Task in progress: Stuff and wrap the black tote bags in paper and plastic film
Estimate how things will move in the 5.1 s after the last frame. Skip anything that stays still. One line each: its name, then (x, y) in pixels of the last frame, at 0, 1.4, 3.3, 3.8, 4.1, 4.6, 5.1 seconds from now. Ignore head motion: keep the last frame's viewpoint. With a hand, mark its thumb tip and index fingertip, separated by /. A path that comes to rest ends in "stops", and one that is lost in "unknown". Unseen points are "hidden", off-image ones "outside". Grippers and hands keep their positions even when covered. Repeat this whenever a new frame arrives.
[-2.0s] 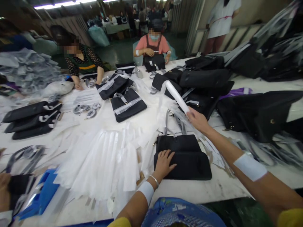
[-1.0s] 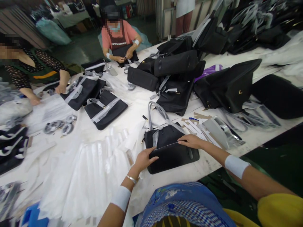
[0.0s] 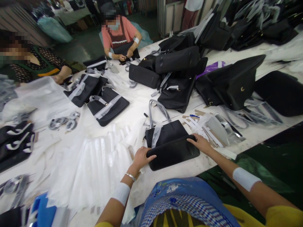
black tote bag with wrapped handles: (170, 145) (173, 147) (177, 136) (171, 144) (168, 148) stops
clear plastic film strip: (156, 135) hidden hidden (160, 135) (158, 144) (158, 148) (168, 151)
left hand: (156, 156)/(153, 150) (148, 154)/(146, 144) (170, 145)/(165, 133) unknown

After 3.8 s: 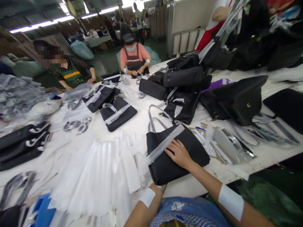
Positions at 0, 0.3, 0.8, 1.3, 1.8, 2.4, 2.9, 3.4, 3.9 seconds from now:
black tote bag with wrapped handles: (176, 153) (173, 159) stops
clear plastic film strip: (165, 144) (163, 155) (162, 158) (172, 163) (174, 165) (176, 165) (174, 160) stops
right hand: (166, 151)/(163, 146) (165, 159)/(162, 152) (165, 162)/(162, 153) (165, 161)/(161, 153) (200, 154)/(200, 149) (211, 144)/(210, 145) (216, 153)/(213, 151) (207, 155)/(207, 157) (211, 150)/(210, 150)

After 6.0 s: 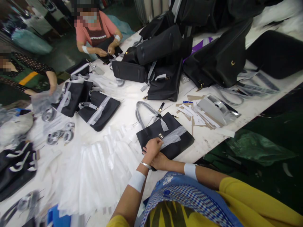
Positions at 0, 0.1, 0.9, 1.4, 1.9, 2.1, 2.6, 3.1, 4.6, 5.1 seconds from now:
clear plastic film strip: (169, 139) (169, 139) (169, 140) (167, 140) (165, 141) (163, 142) stops
left hand: (163, 142)/(163, 143) (163, 141)/(163, 143) (165, 142)/(164, 142) (161, 145)/(160, 142) (162, 145)/(164, 140) (173, 150)/(172, 141) (175, 150)/(173, 140) unknown
right hand: (148, 161)/(143, 152) (149, 161)/(143, 153) (176, 135)/(176, 132) (177, 133)/(179, 134) (176, 131)/(178, 132) (176, 132)/(178, 132) (205, 121)/(203, 118) (222, 105)/(225, 110) (178, 138)/(180, 139) (173, 135)/(175, 133)

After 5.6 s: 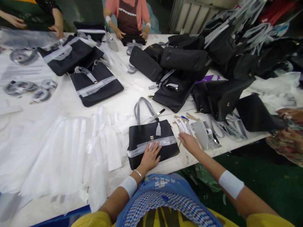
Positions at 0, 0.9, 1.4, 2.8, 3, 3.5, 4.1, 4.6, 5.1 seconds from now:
white foam paper strip: hidden hidden hidden (194, 153) (204, 134) (192, 120) (176, 124) (177, 126) (176, 127)
right hand: (178, 139)/(178, 137) (171, 150)/(173, 140) (165, 155)/(161, 149) (198, 147)/(193, 151) (203, 134)/(199, 137) (190, 120)/(186, 125) (177, 131)/(177, 133) (174, 135)/(177, 141) (174, 135)/(172, 138)

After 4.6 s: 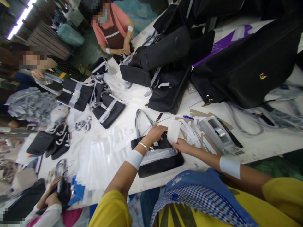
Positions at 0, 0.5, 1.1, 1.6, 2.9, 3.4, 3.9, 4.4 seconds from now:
black tote bag with wrapped handles: (157, 154) (158, 154) (158, 155) (156, 156) (152, 161) (151, 163) (148, 158) (149, 160)
white foam paper strip: (174, 132) (175, 132) (167, 133) (166, 134) (166, 135) (165, 136) (166, 146) (168, 148)
left hand: (162, 139)/(167, 131) (162, 140)/(165, 136) (161, 138)/(164, 135) (160, 136)/(161, 136) (159, 147)/(161, 142) (160, 146)/(161, 143) (160, 149)/(160, 148) (155, 139)/(155, 140)
right hand: (171, 143)/(175, 149) (171, 142)/(172, 145) (170, 147)/(173, 145) (166, 143)/(172, 140) (164, 139)/(167, 141) (164, 141)/(164, 141) (166, 156)/(167, 155) (175, 160)/(175, 159)

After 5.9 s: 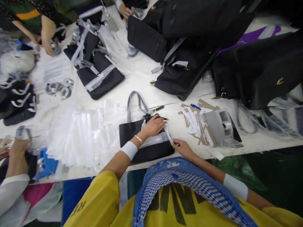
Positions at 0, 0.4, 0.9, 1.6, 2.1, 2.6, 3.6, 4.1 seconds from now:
white foam paper strip: (169, 136) (168, 135) (168, 136) (170, 138) (166, 132) (168, 135) (164, 127) (163, 133)
left hand: (165, 126)/(167, 123) (168, 125)/(164, 124) (167, 123)/(164, 122) (164, 125)/(167, 122) (160, 139)/(162, 131) (162, 142)/(165, 133) (159, 119)/(156, 113) (159, 121)/(159, 118)
right hand: (171, 143)/(168, 142) (170, 140)/(168, 143) (178, 145)/(174, 146) (179, 144)/(182, 142) (172, 137)/(171, 137) (174, 139)/(169, 137) (163, 127)/(161, 127) (159, 133)/(161, 135)

